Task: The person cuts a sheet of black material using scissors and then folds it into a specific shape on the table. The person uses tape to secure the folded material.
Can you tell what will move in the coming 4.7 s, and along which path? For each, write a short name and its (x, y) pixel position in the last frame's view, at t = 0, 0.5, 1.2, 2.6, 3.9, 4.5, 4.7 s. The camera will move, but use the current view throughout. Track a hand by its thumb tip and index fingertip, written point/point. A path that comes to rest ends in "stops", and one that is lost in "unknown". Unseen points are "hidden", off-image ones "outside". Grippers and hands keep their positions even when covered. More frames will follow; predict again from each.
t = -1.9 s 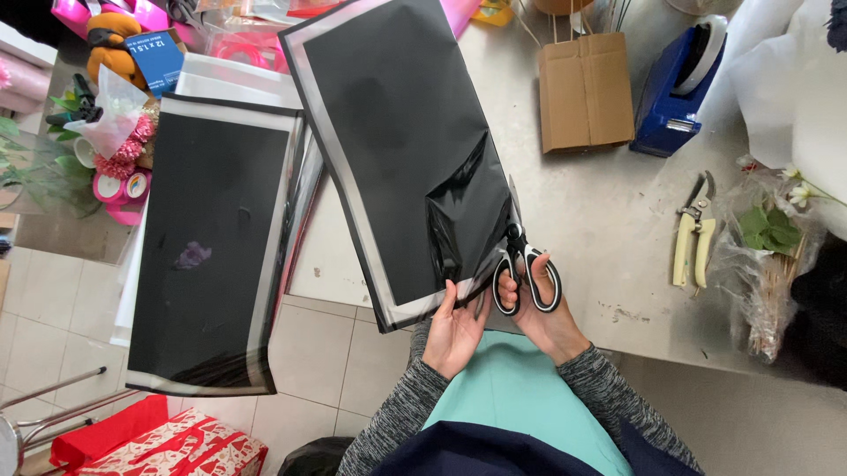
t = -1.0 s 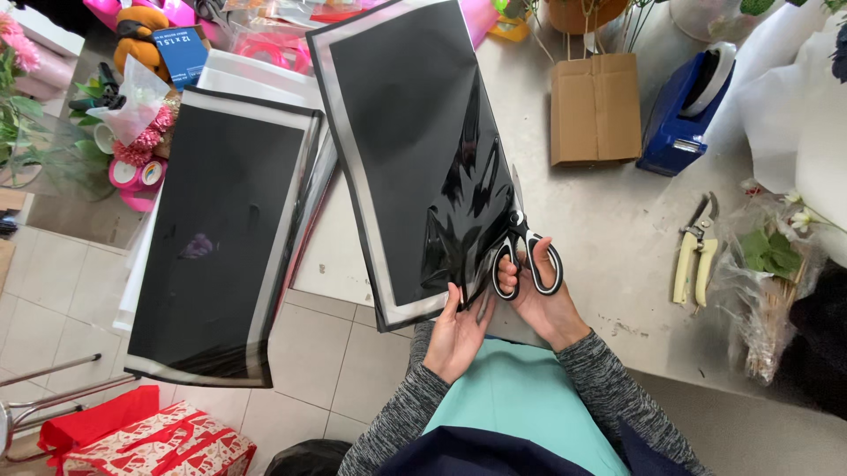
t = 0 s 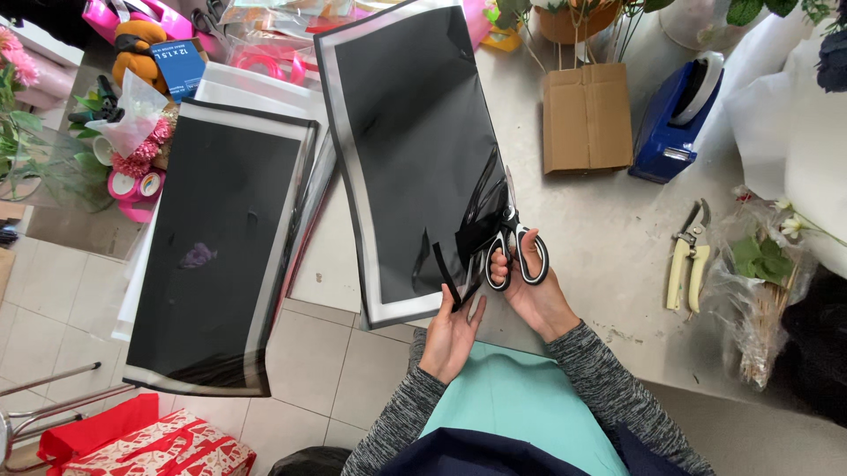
black and white scissors: (512, 226) (519, 218) (522, 238) (517, 210) (495, 196) (500, 182) (501, 176)
black wrapping sheet with clear border: (416, 159) (417, 161) (427, 167) (431, 167) (420, 191) (426, 202) (427, 203)
left hand: (447, 277)/(468, 268) (450, 289)/(477, 280) (455, 297)/(477, 295) (450, 302)/(473, 302) (423, 338)/(449, 330) (418, 343)/(449, 341) (415, 346)/(446, 346)
right hand: (535, 224)/(496, 250) (548, 201)/(507, 236) (557, 245)/(509, 261) (538, 220)/(506, 236) (519, 201)/(486, 218) (525, 187)/(487, 204) (525, 182)/(488, 198)

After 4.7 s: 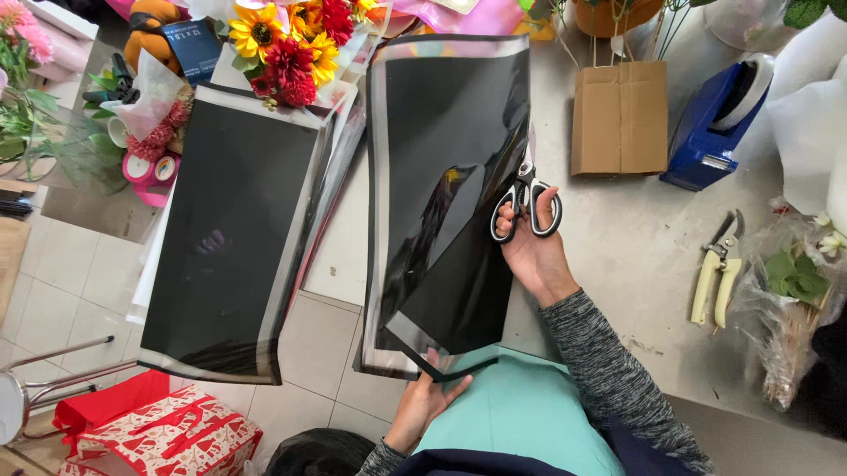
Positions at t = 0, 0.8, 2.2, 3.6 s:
black and white scissors: (527, 180) (530, 167) (541, 152) (544, 130)
black wrapping sheet with clear border: (446, 202) (447, 207) (450, 217) (453, 229)
left hand: (429, 350)/(458, 349) (425, 346)/(461, 350) (427, 347)/(462, 359) (425, 358)/(459, 375)
right hand: (552, 188)/(512, 202) (550, 174)/(517, 186) (554, 155)/(512, 152) (555, 127)/(520, 121)

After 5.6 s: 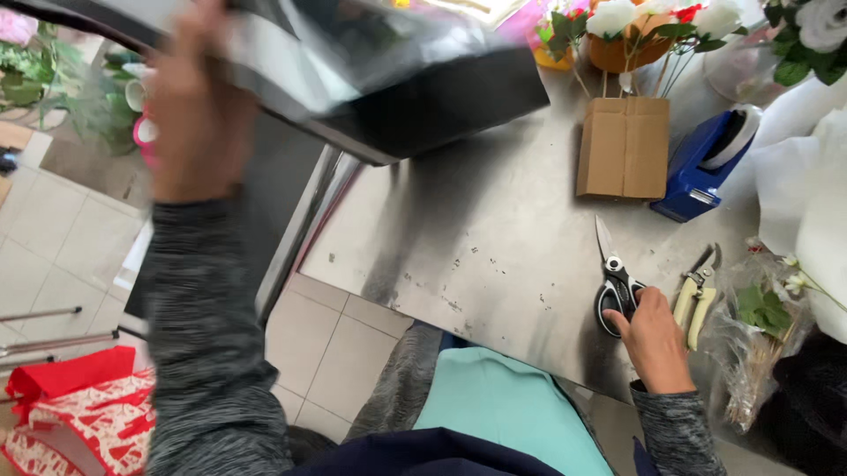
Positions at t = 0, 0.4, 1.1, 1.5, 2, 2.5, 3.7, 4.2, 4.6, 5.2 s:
black and white scissors: (615, 275) (612, 269) (584, 259) (584, 253) (642, 258) stops
black wrapping sheet with clear border: (377, 73) (87, 190) (227, 240) (263, 250) (242, 216) (248, 214) (196, 241) (129, 279) (439, 211) (505, 258)
black wrapping sheet with clear border: hidden hidden hidden hidden hidden hidden (280, 163) (269, 167) (257, 193) (257, 193)
left hand: (214, 99)/(204, 12) (68, 285)/outside (158, 362)/(173, 355) (169, 357)/(169, 358) (161, 323)/(174, 314) (162, 343)/(165, 327) (180, 317)/(167, 316) (187, 304)/(133, 329) (192, 277)/(237, 256) (340, 273)/(327, 259)
right hand: (607, 315)/(638, 300) (605, 311)/(640, 295) (598, 300)/(641, 287) (597, 296)/(643, 285) (566, 272)/(606, 260) (244, 329)/(223, 324) (175, 280)/(174, 280) (106, 304)/(114, 275) (610, 231)/(618, 222) (657, 345)/(666, 362)

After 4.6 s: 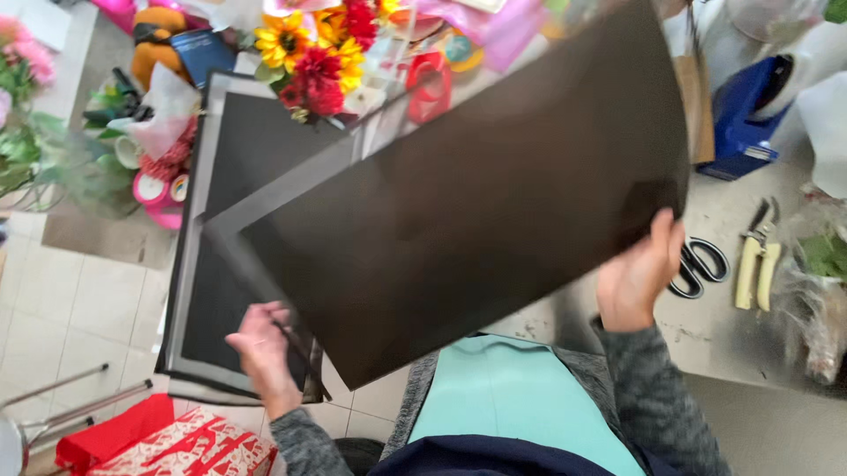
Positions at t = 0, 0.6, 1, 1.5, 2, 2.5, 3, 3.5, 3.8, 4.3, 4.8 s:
black wrapping sheet with clear border: (470, 218) (543, 252) (543, 266) (551, 272) (544, 267) (552, 246) (549, 259) (555, 247) (554, 251) (541, 254) (537, 249)
cardboard box holding flowers: (695, 99) (695, 99) (695, 99) (695, 99) (695, 99) (695, 99) (695, 99) (695, 99) (695, 99) (685, 111) (676, 105)
left hand: (229, 340)/(266, 304) (375, 299)/(356, 284) (374, 296)/(357, 292) (508, 263)/(522, 245) (487, 290)/(503, 282) (540, 275)/(540, 239) (501, 283)/(487, 246) (531, 276)/(524, 237) (526, 274)/(517, 233) (513, 279)/(503, 239) (509, 280)/(502, 238)
right hand: (665, 212)/(668, 199) (719, 314)/(731, 328) (732, 332)/(739, 349) (578, 294)/(598, 312) (569, 295)/(585, 311) (548, 263)/(561, 275) (597, 287)/(612, 253) (568, 271)/(591, 236) (609, 254)/(635, 226) (640, 169)/(635, 137) (611, 120)/(712, 54)

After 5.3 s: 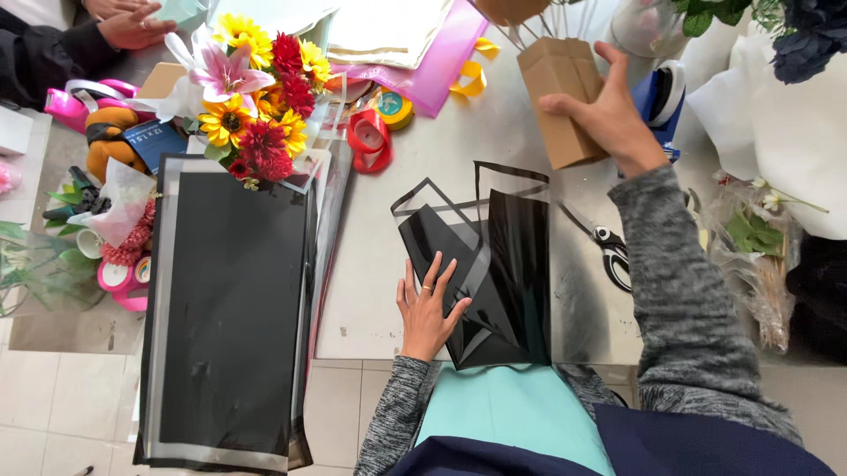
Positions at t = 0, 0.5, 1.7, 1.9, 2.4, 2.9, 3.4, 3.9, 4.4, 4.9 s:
black wrapping sheet with clear border: (484, 271) (488, 267) (470, 242) (473, 240) (475, 240) (475, 238) (474, 235) (474, 236) (469, 258) (478, 256)
cardboard box holding flowers: (566, 103) (557, 92) (562, 137) stops
left hand: (470, 300)/(454, 262) (469, 299)/(453, 261) (430, 262)/(424, 235) (436, 274)/(437, 251) (452, 278)/(445, 251) (442, 281)/(443, 252) (458, 285)/(440, 247) (463, 285)/(440, 246) (458, 305)/(433, 267) (467, 301)/(442, 261)
right hand: (546, 101)/(597, 47) (522, 106)/(566, 68) (496, 242)/(516, 207) (491, 269)/(489, 244) (491, 273)/(491, 242) (500, 260)/(490, 236) (488, 261)/(488, 231) (487, 264)/(488, 231) (480, 287)/(484, 250) (484, 286)/(495, 247)

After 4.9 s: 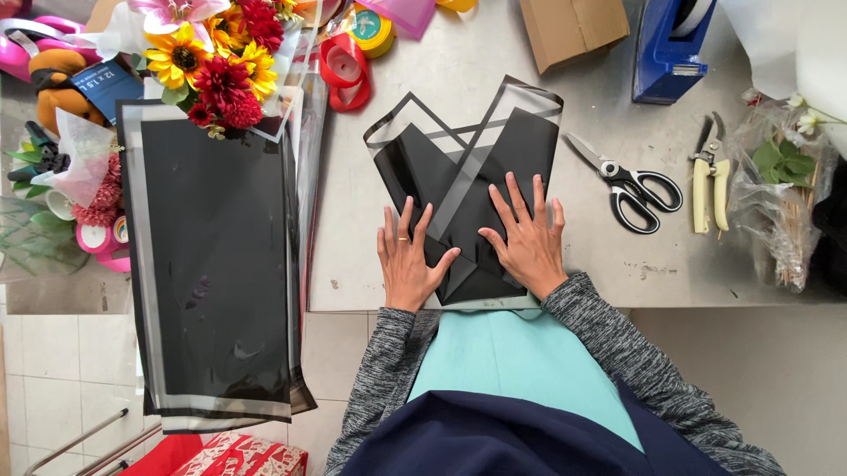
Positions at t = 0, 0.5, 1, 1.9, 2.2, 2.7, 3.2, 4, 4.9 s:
left hand: (460, 248)/(431, 206) (443, 238)/(431, 205) (454, 240)/(442, 209) (452, 239)/(441, 209) (451, 240)/(438, 209) (435, 239)/(419, 209) (438, 242)/(415, 211) (440, 243)/(416, 211) (442, 242)/(427, 210)
right hand: (478, 231)/(490, 188) (481, 233)/(496, 189) (479, 233)/(496, 187) (470, 236)/(484, 191) (465, 231)/(473, 188) (463, 234)/(468, 191) (456, 237)/(460, 193) stops

